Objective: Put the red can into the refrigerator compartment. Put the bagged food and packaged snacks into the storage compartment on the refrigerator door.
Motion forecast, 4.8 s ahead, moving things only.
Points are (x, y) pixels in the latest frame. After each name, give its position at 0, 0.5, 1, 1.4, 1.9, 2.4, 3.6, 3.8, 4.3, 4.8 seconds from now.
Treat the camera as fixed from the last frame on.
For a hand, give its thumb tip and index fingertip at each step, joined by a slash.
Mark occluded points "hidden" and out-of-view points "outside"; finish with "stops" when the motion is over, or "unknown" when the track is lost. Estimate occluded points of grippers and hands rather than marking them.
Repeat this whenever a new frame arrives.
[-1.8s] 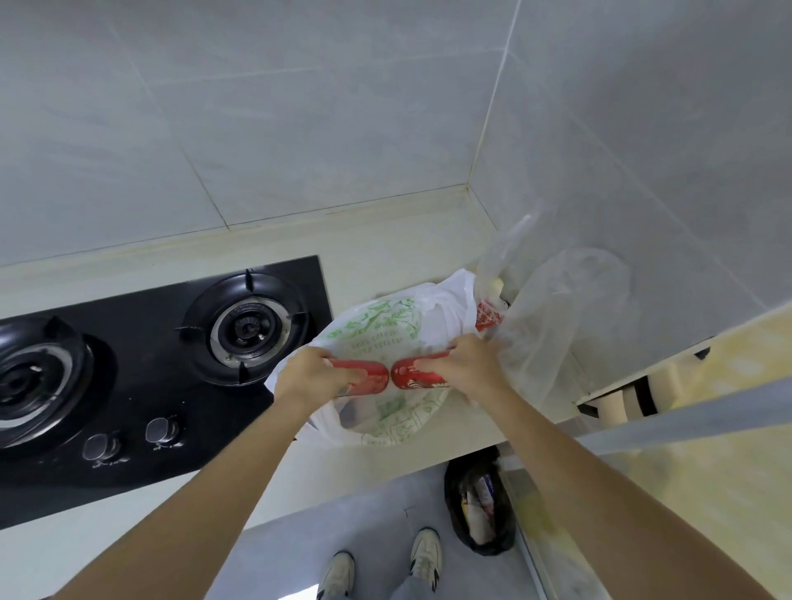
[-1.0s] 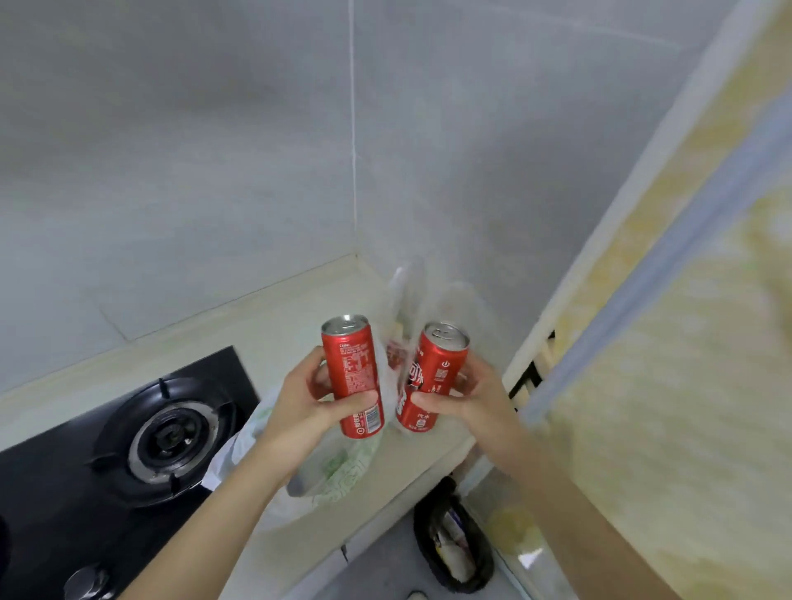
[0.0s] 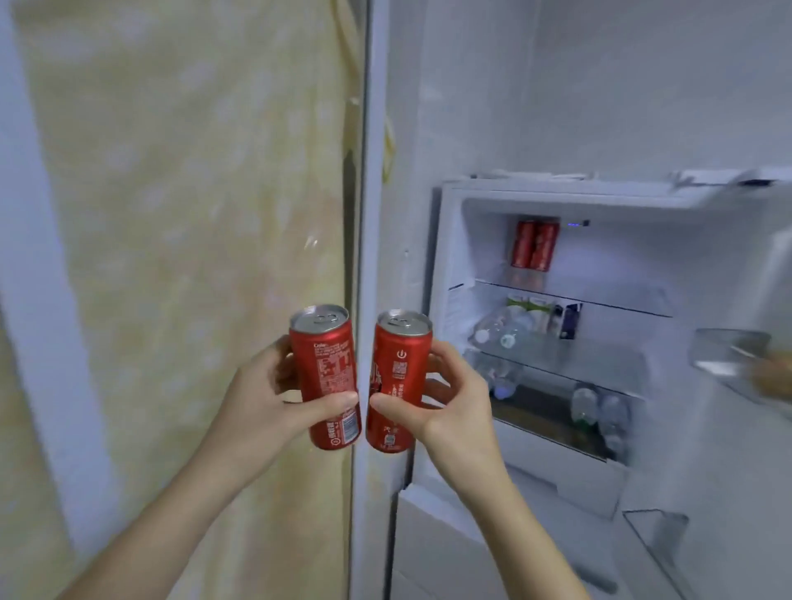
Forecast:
red soda can: (327, 377) (524, 261) (578, 252) (591, 257) (598, 256) (608, 255) (605, 248) (605, 248) hidden hidden
red soda can: (397, 381) (567, 268) (616, 255) (624, 260) (627, 258) (631, 258) (629, 251) (629, 251) hidden hidden
left hand: (352, 408)/(334, 356) (549, 277)/(525, 245) (595, 268)/(577, 241) (605, 270)/(592, 254) (611, 260)/(599, 255) (619, 259)/(599, 250) (483, 288)/(485, 266) (443, 298)/(443, 264) outside unknown
right hand: (374, 404)/(401, 349) (547, 273)/(587, 252) (598, 265)/(632, 243) (609, 264)/(639, 248) (618, 258)/(638, 253) (625, 258)/(648, 255) (512, 289)/(529, 275) (454, 315)/(469, 290) outside unknown

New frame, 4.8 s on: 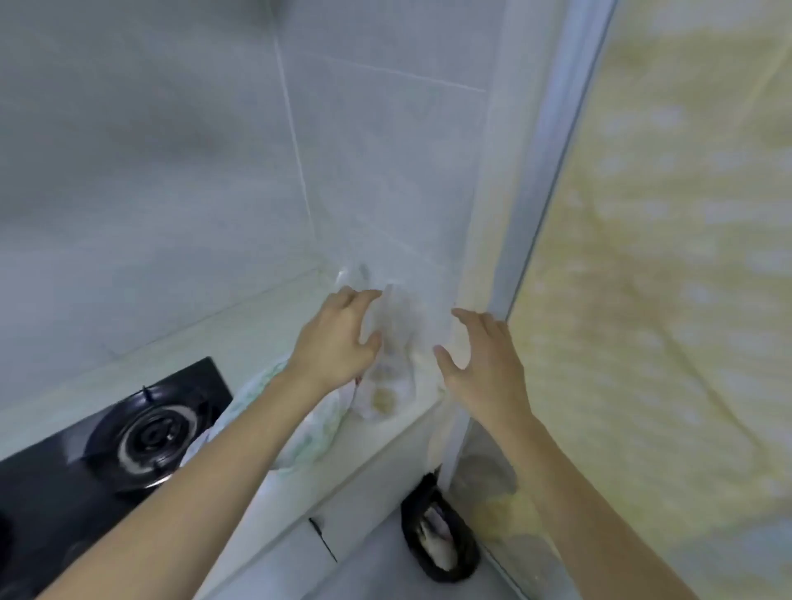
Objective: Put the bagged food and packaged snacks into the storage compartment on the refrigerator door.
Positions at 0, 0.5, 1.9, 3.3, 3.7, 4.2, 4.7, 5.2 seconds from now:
white plastic bag with green print: (291, 421) (291, 421) (265, 304) (261, 298) stops
translucent plastic bag with red print: (381, 365) (381, 365) (381, 365) (293, 326) (278, 354) (280, 380) (296, 390) (301, 391)
left hand: (375, 332)/(377, 290) (287, 412)/(254, 382) (264, 328)/(267, 305) (203, 262)/(211, 274) (172, 316)/(181, 329) (234, 351)/(249, 338) (220, 390)/(218, 390) (245, 386)/(260, 372)
right hand: (438, 346)/(454, 311) (328, 396)/(323, 358) (281, 336)/(283, 307) (324, 232)/(313, 238) (317, 281)/(320, 287) (280, 330)/(280, 337) (338, 355)/(335, 340) (327, 354)/(329, 357)

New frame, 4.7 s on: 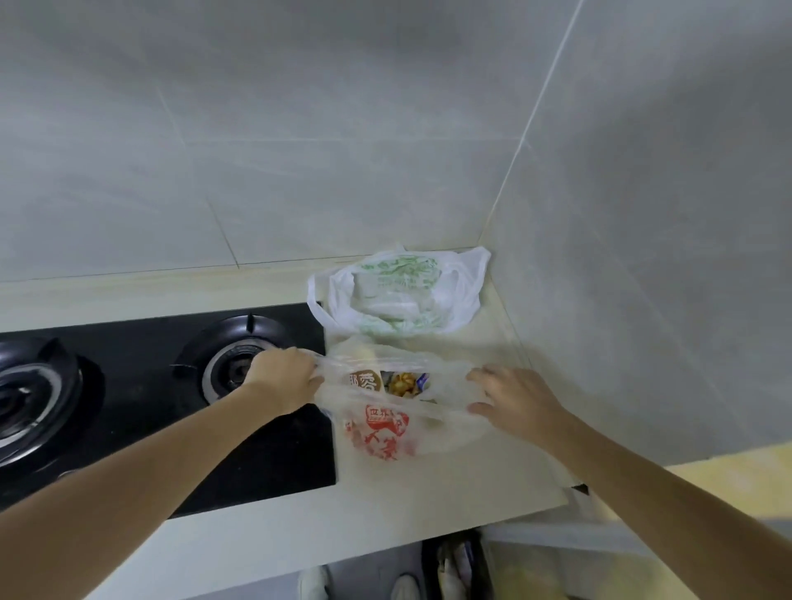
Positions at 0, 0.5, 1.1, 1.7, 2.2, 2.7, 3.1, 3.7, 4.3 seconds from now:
translucent plastic bag with red print: (396, 402) (400, 400) (396, 408) (397, 388) (399, 388) (398, 393) (396, 387) (400, 388) (425, 397)
small yellow and white snack packet: hidden hidden (428, 369) (428, 369) (428, 369) (428, 369) (428, 369) (428, 369) (430, 386)
left hand: (318, 378)/(316, 369) (346, 383)/(367, 370) (340, 404)/(331, 359) (361, 402)/(365, 345) (336, 385)/(345, 356) (335, 410)/(334, 366) (352, 422)/(349, 355) (365, 430)/(339, 369) (357, 374)/(367, 348)
right hand: (468, 404)/(470, 378) (452, 388)/(450, 386) (460, 446)/(437, 389) (457, 404)/(448, 344) (459, 381)/(436, 365) (458, 426)/(457, 369) (434, 398)/(447, 359) (446, 427)/(449, 358) (436, 407)/(412, 377)

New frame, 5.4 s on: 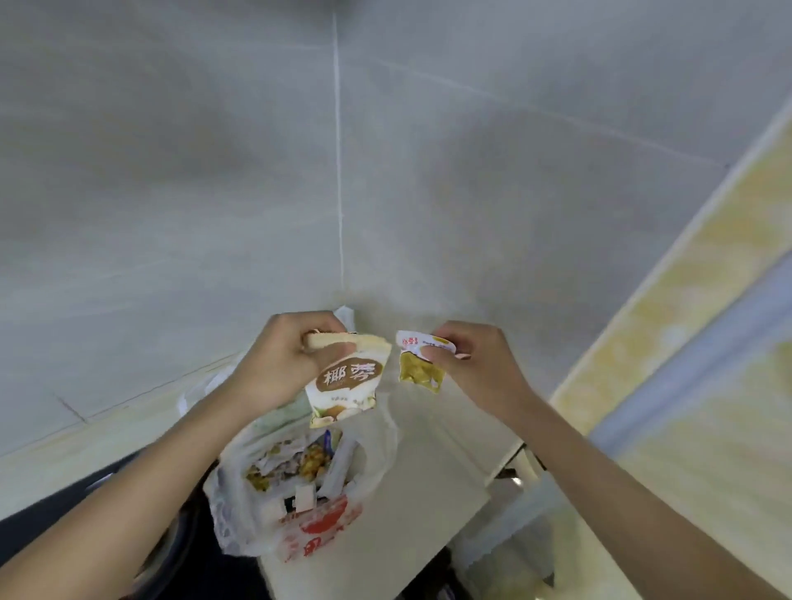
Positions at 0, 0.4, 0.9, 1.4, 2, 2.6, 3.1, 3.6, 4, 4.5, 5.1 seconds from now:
cream and brown coconut snack pouch: (346, 377) (726, 476) hidden hidden hidden hidden hidden hidden hidden hidden hidden
small yellow and white snack packet: (422, 360) outside hidden hidden hidden hidden hidden hidden hidden hidden hidden
long white snack sachet: (337, 468) (337, 468) (337, 468) (337, 468) (337, 468) (337, 468) (337, 468) (337, 468) (337, 468) (337, 468) (330, 483)
left hand: (350, 347)/(349, 350) (754, 410)/(744, 412) unknown
right hand: (428, 352)/(435, 360) outside unknown

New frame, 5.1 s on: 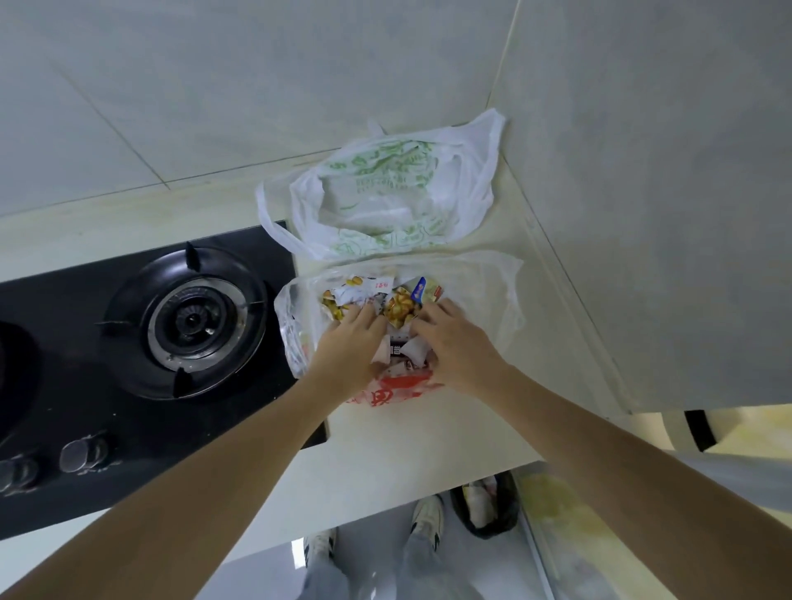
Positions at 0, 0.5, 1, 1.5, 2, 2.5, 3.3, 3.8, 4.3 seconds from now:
small white square snack: (381, 351) (389, 286) hidden hidden hidden hidden hidden hidden hidden
long white snack sachet: (416, 350) (468, 285) hidden hidden hidden hidden hidden hidden hidden
left hand: (382, 370)/(379, 332) (390, 302)/(401, 278) unknown
right hand: (433, 358)/(416, 332) (460, 283)/(482, 295) unknown

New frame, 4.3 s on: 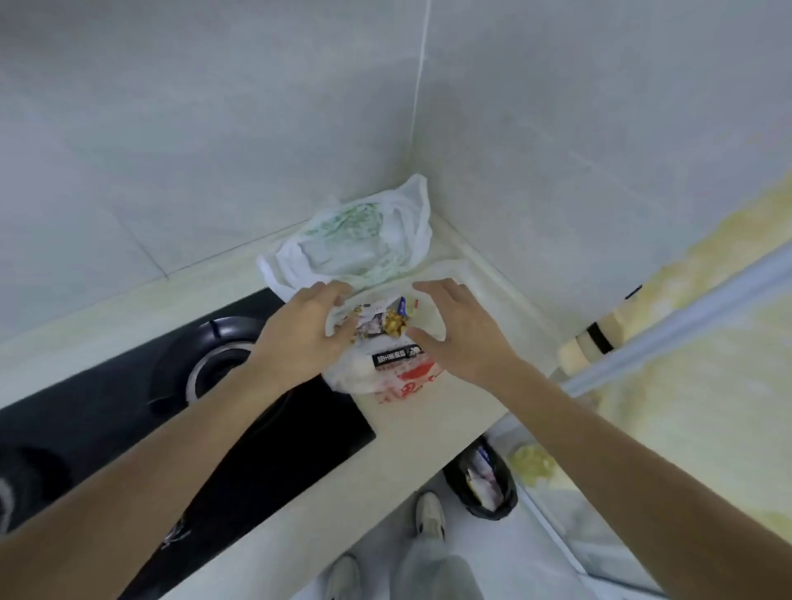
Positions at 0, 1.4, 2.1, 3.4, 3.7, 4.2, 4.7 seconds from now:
small white square snack: hidden hidden (366, 371) outside hidden hidden hidden
white sachet and black snack packet bunch: (396, 355) (376, 347) (381, 324) outside hidden hidden hidden
left hand: (355, 318)/(352, 290) (373, 366)/(359, 336) (367, 376)/(362, 361) outside unknown
right hand: (412, 327)/(417, 286) (414, 349)/(406, 336) (400, 327)/(410, 330) outside unknown

